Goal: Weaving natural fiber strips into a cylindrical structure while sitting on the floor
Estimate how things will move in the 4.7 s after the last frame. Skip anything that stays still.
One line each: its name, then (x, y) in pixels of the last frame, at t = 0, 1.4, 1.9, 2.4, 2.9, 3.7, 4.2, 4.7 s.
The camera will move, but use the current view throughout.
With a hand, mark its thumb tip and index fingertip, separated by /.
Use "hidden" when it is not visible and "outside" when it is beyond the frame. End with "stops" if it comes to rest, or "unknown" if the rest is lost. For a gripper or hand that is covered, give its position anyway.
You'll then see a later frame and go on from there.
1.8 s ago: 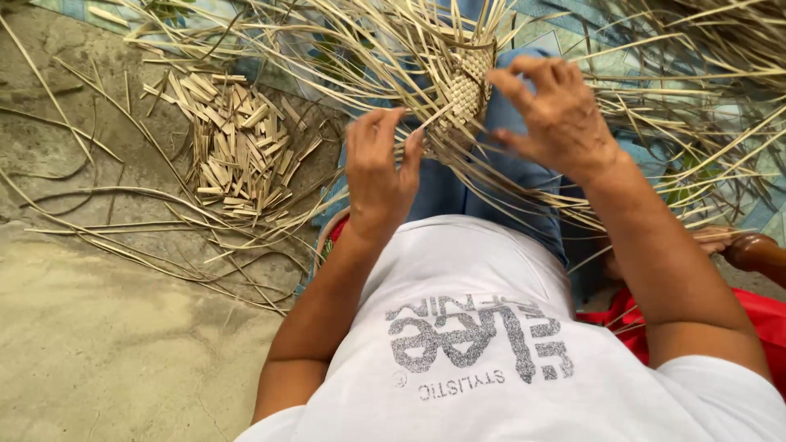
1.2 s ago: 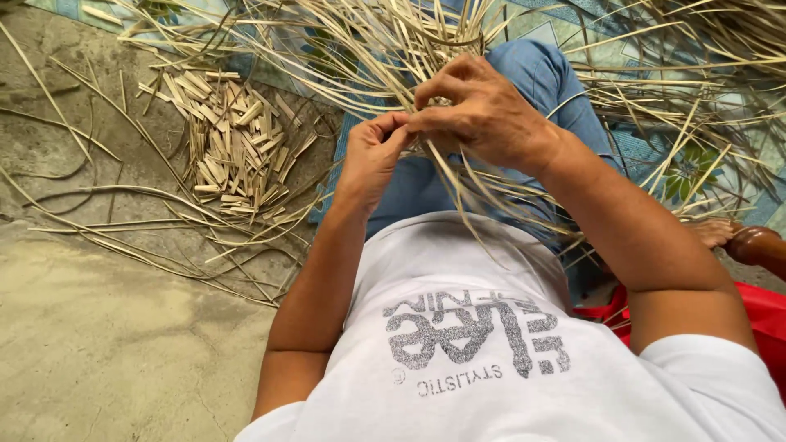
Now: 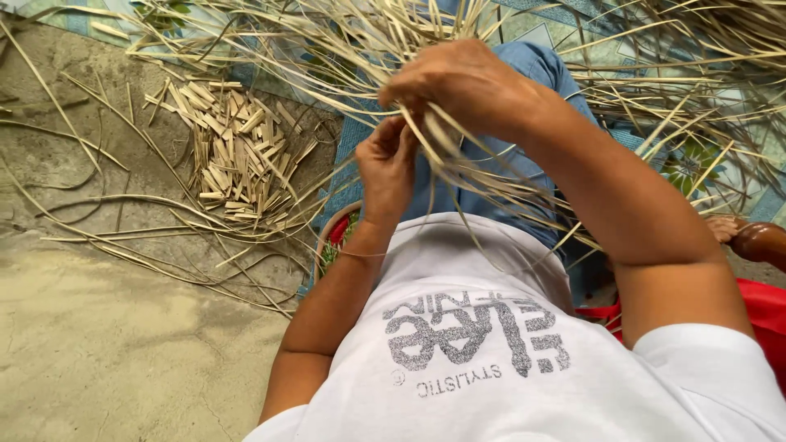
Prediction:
partly woven fiber cylinder with loose strips: (440, 110) (443, 115) (444, 115) (444, 110) (442, 110) (448, 111) (454, 95) (451, 98)
left hand: (418, 131)/(419, 118) (438, 144)/(428, 126) (444, 145)/(440, 135) (417, 113)/(418, 112) (429, 126)/(432, 114) (422, 132)/(420, 121) (431, 126)/(424, 130) (440, 127)/(430, 121)
right hand: (404, 103)/(385, 111) (384, 74)/(384, 77) (376, 62)/(378, 68) (422, 91)/(412, 78) (411, 93)/(406, 94) (408, 85)/(398, 79) (447, 138)/(422, 138) (427, 109)/(430, 106)

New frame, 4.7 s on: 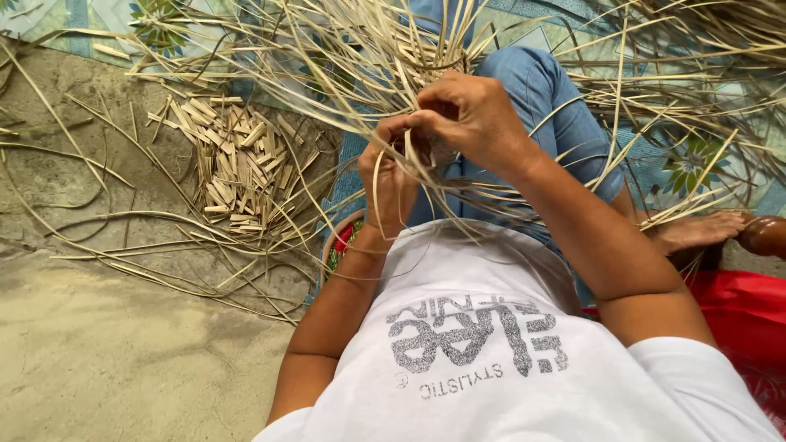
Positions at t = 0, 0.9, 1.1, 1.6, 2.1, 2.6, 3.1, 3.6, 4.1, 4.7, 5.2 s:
partly woven fiber cylinder with loose strips: (437, 103) (432, 89) (439, 92) (428, 93) (424, 88) (430, 108) (426, 100) (429, 100) (428, 103) (429, 100) (424, 112)
left hand: (427, 132)/(417, 126) (234, 4)/(235, 15) (163, 44)/(198, 52) (405, 116)/(421, 127) (408, 124)/(401, 115) (408, 119)/(399, 97) (384, 166)/(377, 148) (396, 137)/(389, 135) (400, 149)/(405, 140) (405, 138)/(409, 126) (407, 128)/(413, 130)
right hand: (414, 115)/(417, 111) (630, 170)/(631, 173) (703, 181)/(751, 173) (440, 138)/(454, 140) (415, 121)/(408, 103) (262, 229)/(266, 233) (466, 117)/(474, 74) (446, 146)/(437, 97) (398, 128)/(395, 120) (396, 125)/(390, 118) (368, 109)/(369, 108)

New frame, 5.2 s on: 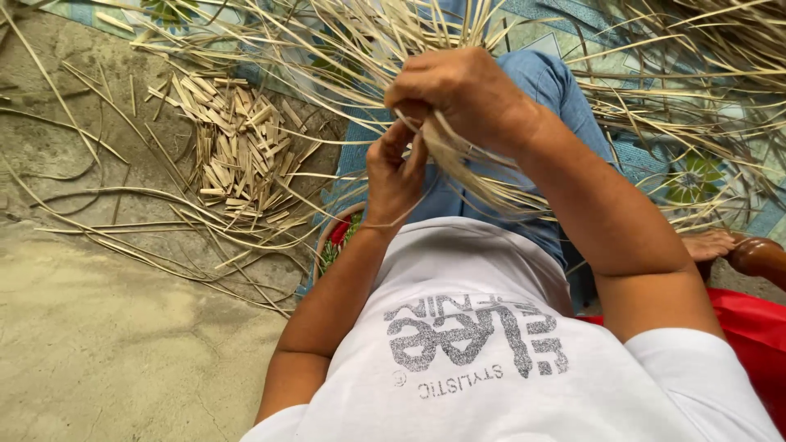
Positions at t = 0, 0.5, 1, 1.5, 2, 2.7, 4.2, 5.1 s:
partly woven fiber cylinder with loose strips: (450, 110) (451, 97) (453, 105) (445, 108) (457, 94) (470, 104) (471, 97) (476, 132)
left hand: (430, 126)/(436, 128) (419, 127)/(424, 132) (430, 124)/(430, 119) (438, 128)/(436, 139) (432, 128)/(428, 117) (440, 131)/(436, 114) (372, 125)/(370, 103) unknown
right hand: (393, 103)/(394, 102) (434, 143)/(426, 148) (423, 113)/(422, 103) (429, 110)/(420, 117) (452, 134)/(436, 125) (440, 109)/(445, 101) (748, 149)/(769, 93) (465, 211)/(479, 211)

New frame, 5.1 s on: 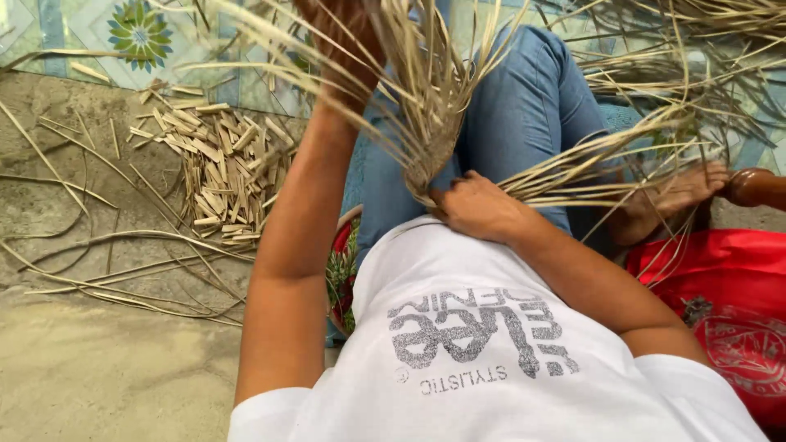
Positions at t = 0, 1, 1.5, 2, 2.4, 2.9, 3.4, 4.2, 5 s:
partly woven fiber cylinder with loose strips: (435, 133) (418, 118) (421, 120) (418, 123) (417, 120) (414, 125) (415, 117) stops
right hand: (437, 211)/(451, 209) (407, 132)/(395, 125) (300, 203)/(305, 211) (436, 124)/(442, 92) (406, 182)/(399, 129) (387, 150)/(383, 142) (390, 151)/(388, 152) (402, 153)/(395, 156) (396, 147)/(394, 139)

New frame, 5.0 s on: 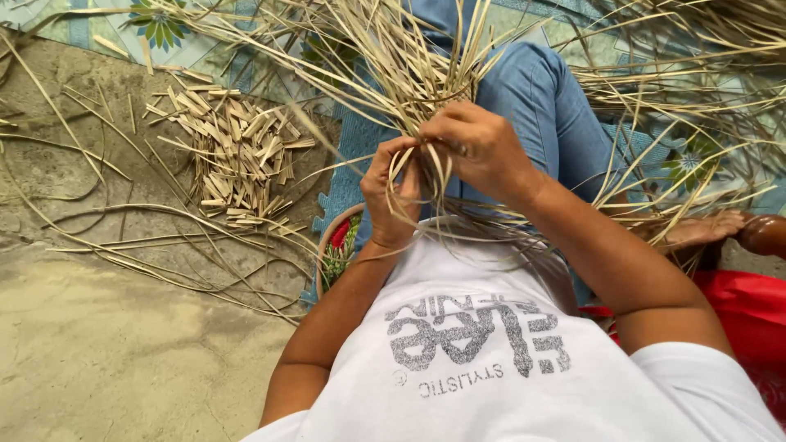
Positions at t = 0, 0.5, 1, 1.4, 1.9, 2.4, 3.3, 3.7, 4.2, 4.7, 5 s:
partly woven fiber cylinder with loose strips: (445, 123) (442, 123) (443, 119) (441, 127) (445, 119) (448, 135) (446, 136) (449, 135) (445, 131) (437, 136) (436, 136)
left hand: (421, 149)/(419, 146) (418, 146)/(421, 149) (417, 143)/(418, 148) (427, 152)/(422, 156) (424, 143)/(417, 142) (386, 98)/(381, 102) (422, 142)/(432, 155) (425, 144)/(421, 140) (434, 142)/(423, 137) (417, 146)/(402, 134) (401, 198)/(404, 194)
right hand: (421, 149)/(419, 141) (405, 132)/(396, 133) (435, 167)/(425, 164) (396, 131)/(396, 127) (443, 156)/(431, 147) (461, 224)/(462, 209) (450, 123)/(446, 108) outside (432, 140)/(425, 129) (273, 319)/(272, 302) (463, 115)/(464, 95)

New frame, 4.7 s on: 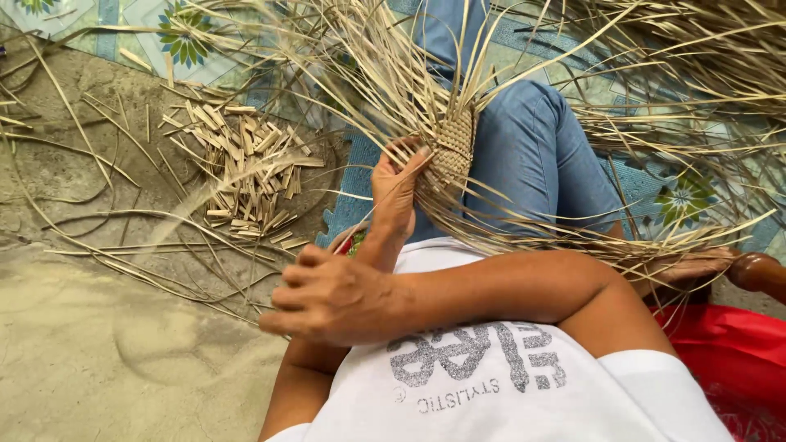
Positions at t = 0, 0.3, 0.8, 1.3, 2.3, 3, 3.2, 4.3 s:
left hand: (425, 153)/(411, 141) (408, 205)/(411, 201) (415, 162)/(418, 164) (407, 172)/(415, 164) (429, 157)/(434, 157) (429, 167)/(430, 162) (428, 163)/(429, 154) (438, 158)/(441, 172)
right hand: (278, 323)/(278, 305) (474, 125)/(475, 105) (445, 165)/(428, 143) (420, 155)/(411, 147) (409, 142)/(414, 144) (413, 143)/(409, 143) (412, 135)/(402, 129) (437, 158)/(433, 161)

